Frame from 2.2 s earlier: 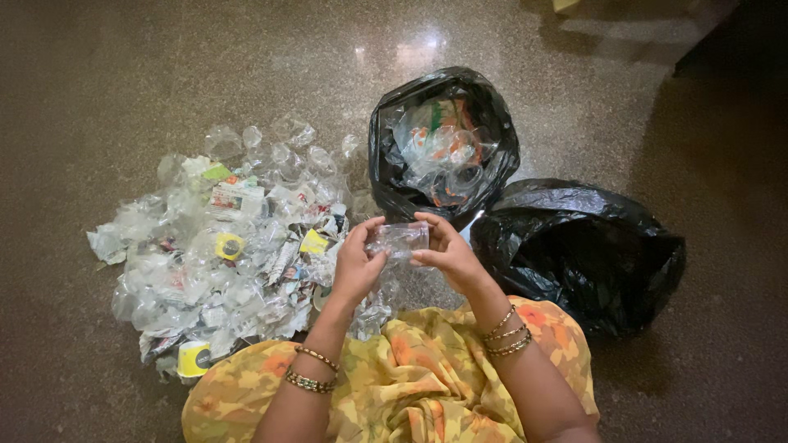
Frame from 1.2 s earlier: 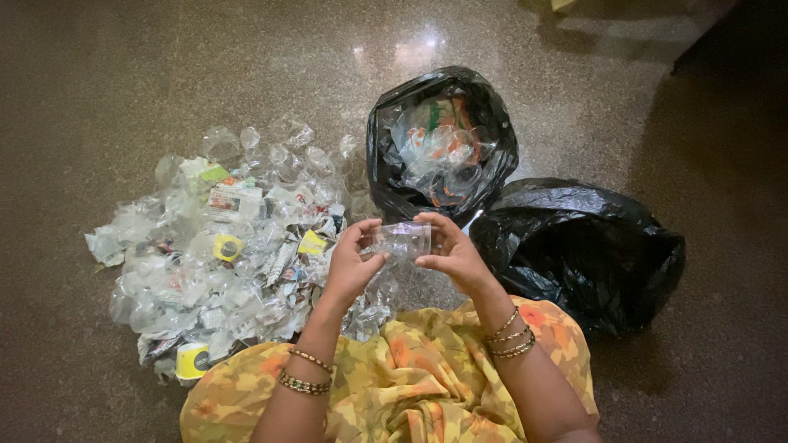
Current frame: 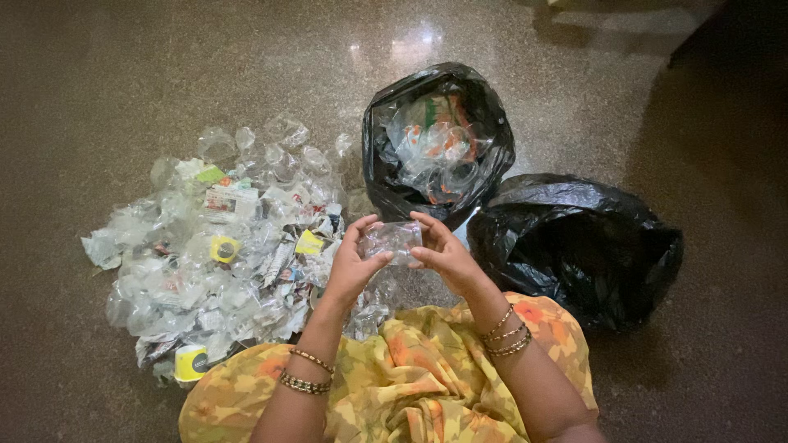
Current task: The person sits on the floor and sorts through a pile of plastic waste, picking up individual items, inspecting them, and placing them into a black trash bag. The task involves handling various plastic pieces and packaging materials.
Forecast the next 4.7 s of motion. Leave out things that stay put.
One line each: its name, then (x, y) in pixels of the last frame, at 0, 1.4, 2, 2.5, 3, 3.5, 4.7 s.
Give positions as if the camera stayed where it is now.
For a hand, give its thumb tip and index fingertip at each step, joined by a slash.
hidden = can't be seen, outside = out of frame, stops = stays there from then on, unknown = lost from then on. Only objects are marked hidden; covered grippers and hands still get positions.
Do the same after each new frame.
clear plastic cup: (394, 241) (395, 246) (396, 249) (416, 220) (445, 153) hidden hidden
clear plastic cup: hidden hidden hidden hidden hidden (412, 261) (386, 236)
left hand: (391, 256)/(375, 220) (393, 256)/(385, 241) (386, 245)/(382, 231) (375, 240)/(358, 216) (372, 236)/(357, 217) (371, 237)/(357, 218) (354, 229)/(371, 219)
right hand: (413, 250)/(415, 214) (410, 260)/(408, 221) (407, 271)/(406, 221) (424, 239)/(432, 196) (436, 167)/(457, 124) (419, 279)/(417, 240) (400, 260)/(395, 258)

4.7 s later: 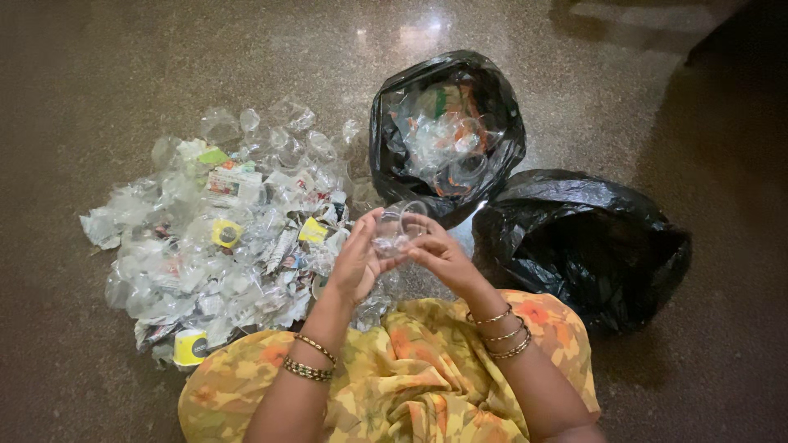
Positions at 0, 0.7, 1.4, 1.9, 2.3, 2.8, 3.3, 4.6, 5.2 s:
clear plastic cup: (396, 230) (405, 234) (402, 229) (405, 232) (410, 235) (408, 235) (407, 229) (408, 242) (399, 243)
left hand: (365, 221)/(381, 212) (383, 230)/(386, 216) (381, 226)/(380, 204) (401, 247)/(389, 211) (407, 257)/(404, 219) (407, 256)/(404, 216) (399, 242)/(386, 210) (407, 250)/(398, 222) (394, 242)/(387, 227)
right hand: (411, 254)/(405, 253) (405, 258)/(400, 238) (418, 245)/(402, 243) (428, 237)/(427, 205) (439, 226)/(419, 220) (445, 230)/(430, 235) (430, 252)/(438, 234) (418, 268)/(414, 242) (435, 238)/(414, 218)

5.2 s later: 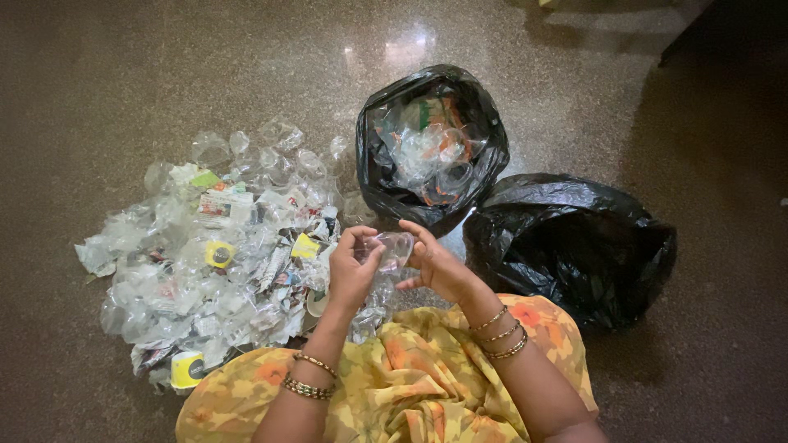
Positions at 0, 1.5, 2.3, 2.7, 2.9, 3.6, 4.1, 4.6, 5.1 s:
left hand: (382, 249)/(374, 235) (376, 246)/(373, 230) (384, 253)/(373, 226) (389, 253)/(376, 227) (388, 253)/(381, 235) (383, 256)/(383, 252) (398, 270)/(389, 238) (382, 252)/(369, 227) (384, 254)/(369, 226)
right hand: (419, 243)/(401, 224) (398, 277)/(394, 237) (403, 257)/(404, 220) (402, 267)/(402, 221) (403, 264)/(405, 218) (414, 239)/(396, 233) (412, 243)/(408, 226) (401, 268)/(404, 217) (399, 266)/(402, 224)

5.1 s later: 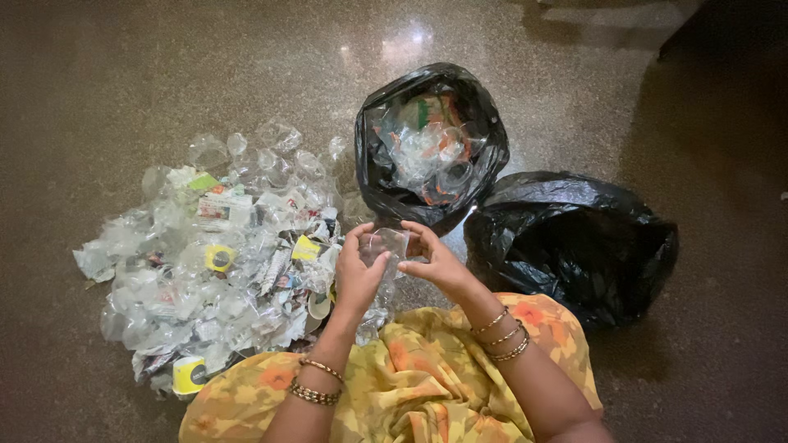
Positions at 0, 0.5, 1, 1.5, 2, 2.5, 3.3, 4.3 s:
clear plastic cup: (385, 247) (448, 164) (444, 114) (438, 115) hidden hidden hidden hidden
clear plastic cup: hidden hidden hidden hidden hidden (378, 293) (387, 272) (384, 256)
left hand: (386, 255)/(370, 227) (383, 247)/(362, 222) (382, 246)/(363, 223) (378, 245)/(361, 223) (362, 245)/(345, 228) (369, 253)/(352, 236) (368, 250)/(359, 235) (373, 254)/(361, 232)
right hand: (401, 267)/(403, 225) (437, 176)/(466, 139) (432, 122)/(465, 91) (440, 142)/(466, 116) (403, 318)/(399, 283) (399, 318)/(373, 300) (409, 269)/(407, 266) (427, 246)/(419, 240)

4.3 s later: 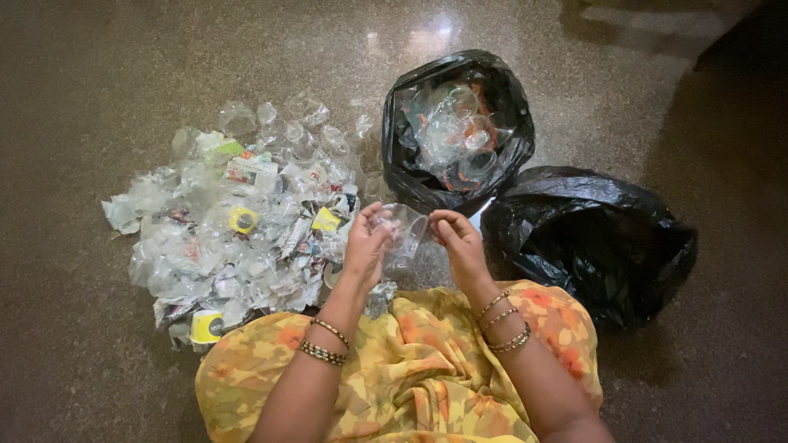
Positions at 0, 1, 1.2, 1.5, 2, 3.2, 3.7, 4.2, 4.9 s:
clear plastic cup: (400, 229) (413, 226) (413, 230) (418, 235) (409, 226) (408, 239) (419, 232) stops
left hand: (390, 226)/(379, 204) (393, 218)/(393, 198) (390, 219)/(393, 198) (397, 224)/(397, 202) (406, 231)/(390, 198) (404, 233)/(398, 215) (405, 226)/(405, 212) (421, 244)/(410, 215) (425, 250)/(412, 214)
right hand: (443, 223)/(435, 216) (425, 250)/(411, 230) (420, 262)/(406, 229) (420, 263)/(411, 215) (425, 247)/(422, 217) (417, 264)/(423, 212) (422, 250)/(436, 211) (434, 240)/(437, 215) (443, 238)/(435, 216)

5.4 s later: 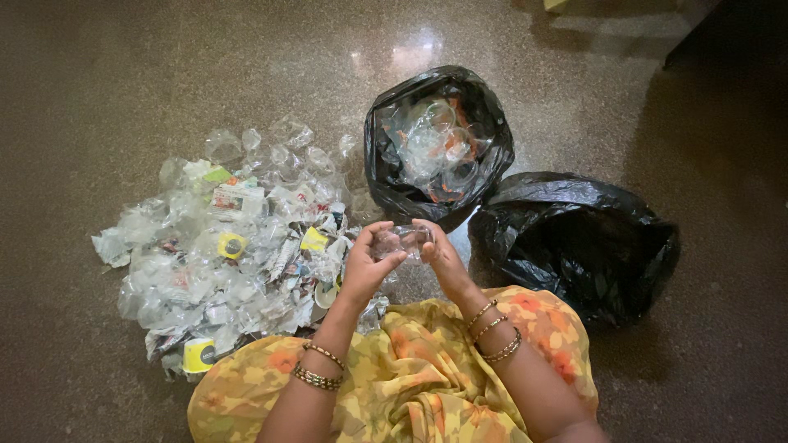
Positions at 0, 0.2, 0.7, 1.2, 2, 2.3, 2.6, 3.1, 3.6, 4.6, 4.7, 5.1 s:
left hand: (405, 257)/(391, 226) (403, 255)/(392, 226) (401, 252)/(391, 230) (398, 249)/(390, 229) (392, 244)/(384, 227) (391, 243)/(383, 226) (390, 243)/(381, 225) (388, 246)/(382, 228) (396, 245)/(387, 221) (388, 245)/(382, 238) (388, 245)/(382, 235) (384, 239)/(362, 216)
right hand: (430, 244)/(415, 221) (430, 246)/(415, 221) (428, 248)/(416, 220) (419, 255)/(419, 211) (411, 260)/(420, 210) (408, 265)/(421, 209) (403, 273)/(420, 209) (397, 282)/(405, 218) (406, 262)/(420, 215) (406, 264)/(408, 217) (407, 262)/(408, 217) (415, 249)/(423, 209)

